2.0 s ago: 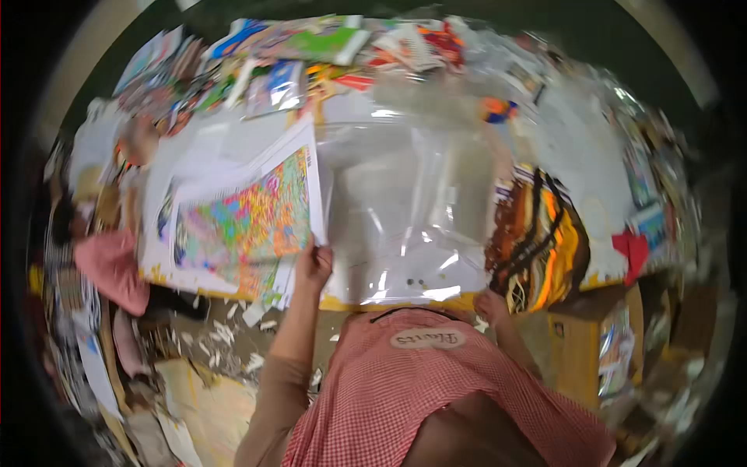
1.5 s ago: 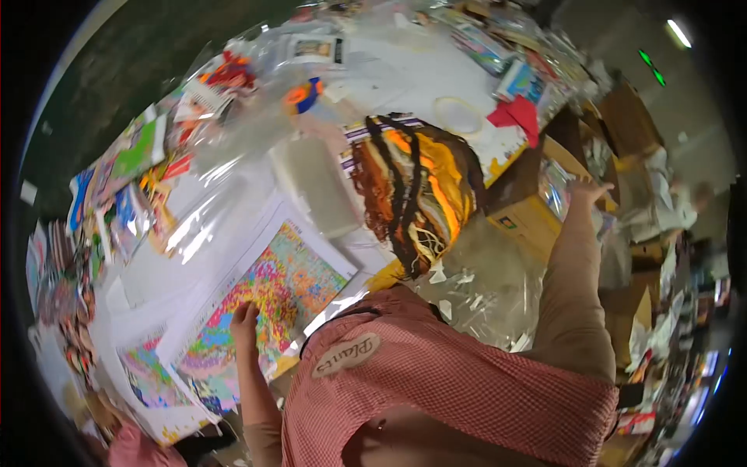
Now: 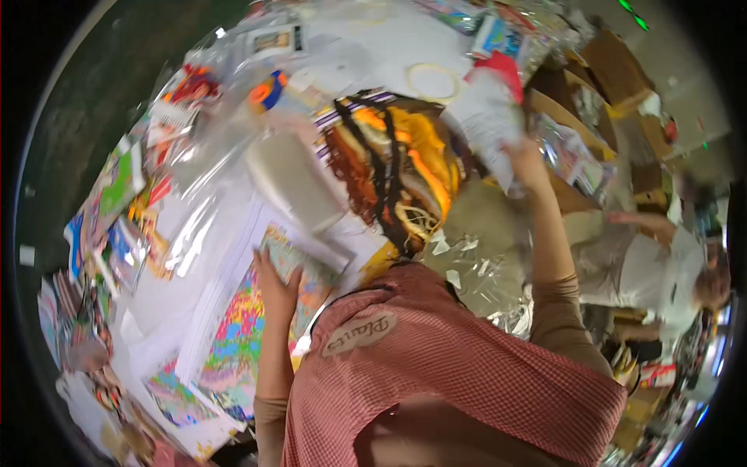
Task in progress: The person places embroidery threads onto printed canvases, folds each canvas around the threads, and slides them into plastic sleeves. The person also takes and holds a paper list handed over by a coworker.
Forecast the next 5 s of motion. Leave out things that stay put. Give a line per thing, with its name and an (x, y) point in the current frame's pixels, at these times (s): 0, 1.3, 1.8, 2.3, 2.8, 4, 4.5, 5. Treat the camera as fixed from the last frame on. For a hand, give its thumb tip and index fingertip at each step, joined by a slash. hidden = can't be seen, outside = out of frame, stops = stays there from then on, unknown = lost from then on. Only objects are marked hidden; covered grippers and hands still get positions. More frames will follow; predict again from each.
handwritten paper list: (486, 125) (273, 234) (278, 233) (271, 228) (271, 227) (267, 229) stops
left hand: (299, 269)/(266, 248) (245, 295)/(252, 288) (251, 298)/(258, 288) (253, 300)/(257, 290) (254, 300)/(259, 291) (256, 300)/(255, 289) (253, 301)/(256, 294) (245, 304)/(254, 296)
right hand: (509, 155)/(509, 154) (327, 222)/(321, 210) (330, 218)/(326, 205) (325, 211)/(322, 201) (327, 209)/(323, 197) (322, 209)/(316, 198) (317, 211)/(312, 199) unknown

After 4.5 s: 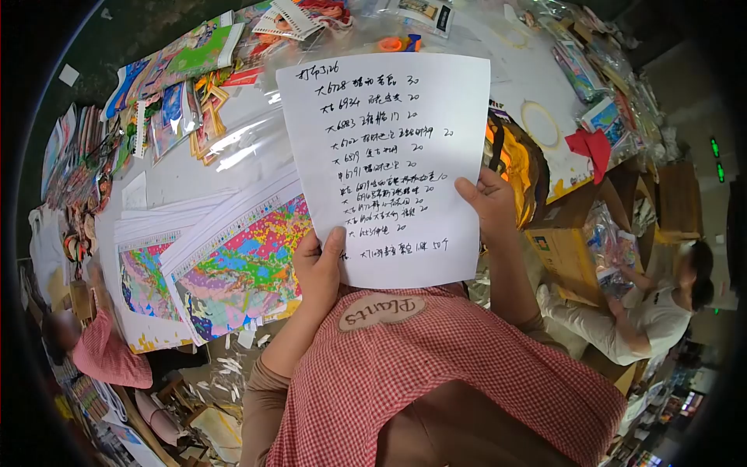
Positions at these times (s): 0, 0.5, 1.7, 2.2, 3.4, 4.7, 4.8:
left hand: (338, 232)/(340, 225) (325, 230)/(335, 226) (326, 232)/(330, 222) (317, 228)/(331, 238) (329, 231)/(332, 220) (319, 233)/(330, 224) (320, 233)/(330, 224)

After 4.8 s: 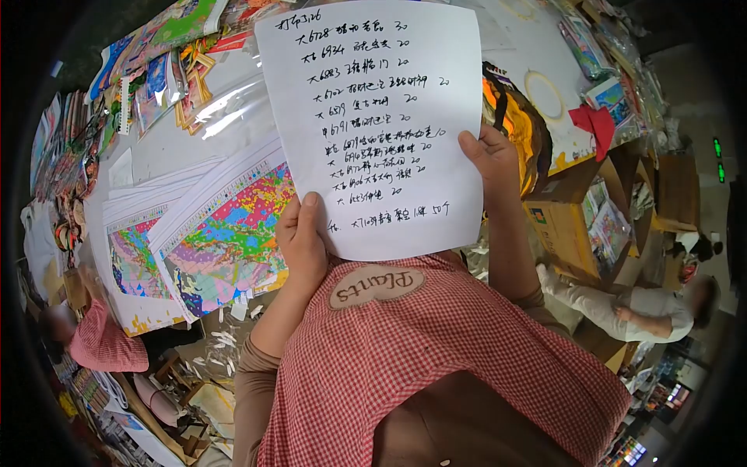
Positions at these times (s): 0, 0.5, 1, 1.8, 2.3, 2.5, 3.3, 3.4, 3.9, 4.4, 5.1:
handwritten paper list: (379, 132) (380, 130) (378, 129) (376, 129) (377, 130) (378, 131) (379, 131) (379, 131) (380, 130) (386, 123) (394, 119)
left hand: (308, 198)/(320, 188) (311, 196)/(322, 197) (315, 194)/(322, 190) (305, 194)/(321, 196) (302, 197)/(321, 208) (302, 196)/(322, 204) (308, 196)/(321, 187) (311, 197)/(321, 185) (311, 197)/(322, 188) (308, 196)/(320, 206) (316, 191)/(326, 190)

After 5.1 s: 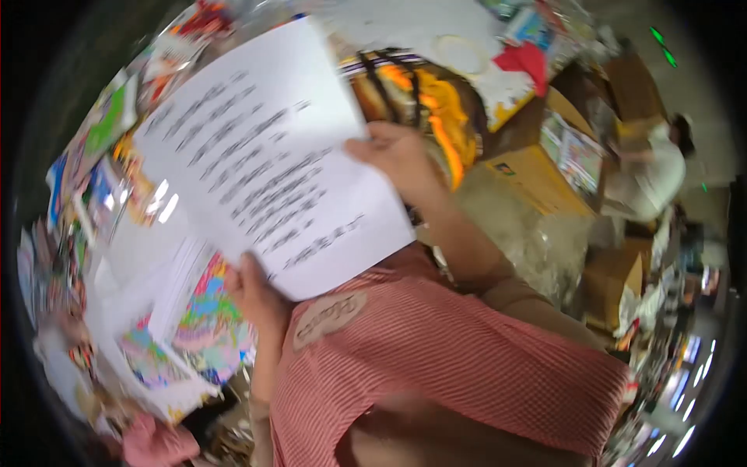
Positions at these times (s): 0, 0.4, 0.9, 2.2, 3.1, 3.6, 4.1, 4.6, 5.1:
handwritten paper list: (280, 163) (267, 179) (268, 175) (261, 159) (269, 148) (272, 147) (273, 145) (270, 143) (271, 136)
left hand: (244, 256)/(252, 251) (235, 261)/(252, 269) (243, 258)/(254, 251) (250, 260)/(256, 253) (266, 260)/(260, 244) (266, 260)/(263, 248) (273, 259)/(264, 244) (273, 255)/(264, 242) (277, 252)/(262, 236)
right hand: (346, 148)/(345, 146) (341, 147)/(339, 143) (348, 140)/(345, 142) (344, 156)/(337, 139) (354, 148)/(346, 130) (355, 147)/(348, 128) (355, 146)/(350, 127) (350, 144)/(347, 127) (351, 138)/(346, 121)

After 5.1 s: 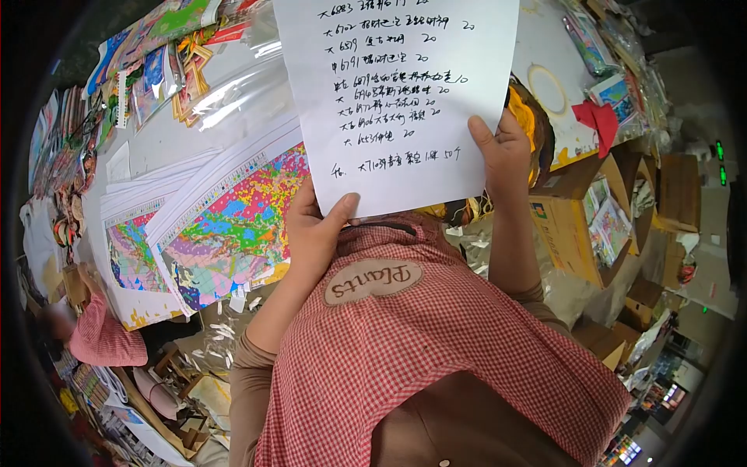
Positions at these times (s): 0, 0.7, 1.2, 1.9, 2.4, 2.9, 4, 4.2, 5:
handwritten paper list: (398, 79) (397, 77) (398, 78) (397, 79) (396, 79) (406, 74) (403, 68) (403, 75) (374, 87)
left hand: (351, 194)/(338, 172) (350, 194)/(337, 175) (348, 195)/(337, 177) (347, 197)/(337, 180) (346, 194)/(334, 175) (341, 193)/(334, 180) (327, 185)/(337, 181) (326, 187)/(332, 176) (317, 193)/(318, 179)
right hand: (473, 120)/(470, 103) (473, 119)/(470, 104) (476, 120)/(471, 105) (474, 122)/(471, 106) (472, 123)/(470, 106) (479, 119)/(476, 101) (478, 119)/(476, 98) (475, 119)/(474, 102) (496, 121)/(478, 114)

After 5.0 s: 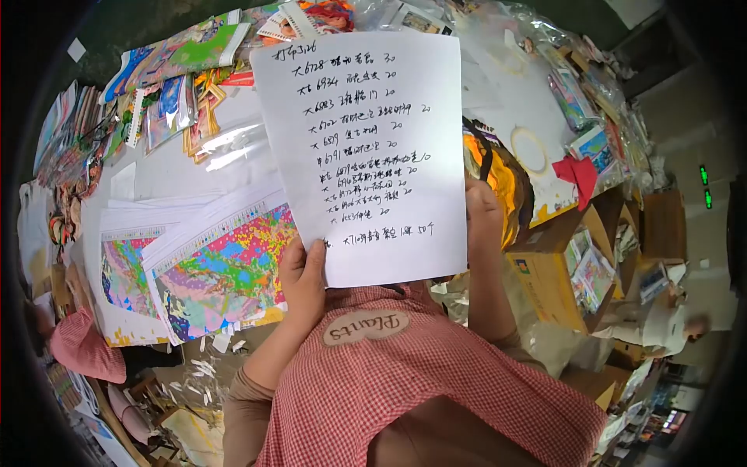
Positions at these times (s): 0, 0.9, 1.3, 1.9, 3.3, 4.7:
right hand: (469, 189)/(455, 183) (565, 179)/(548, 184) (601, 376)/(541, 407) outside outside outside

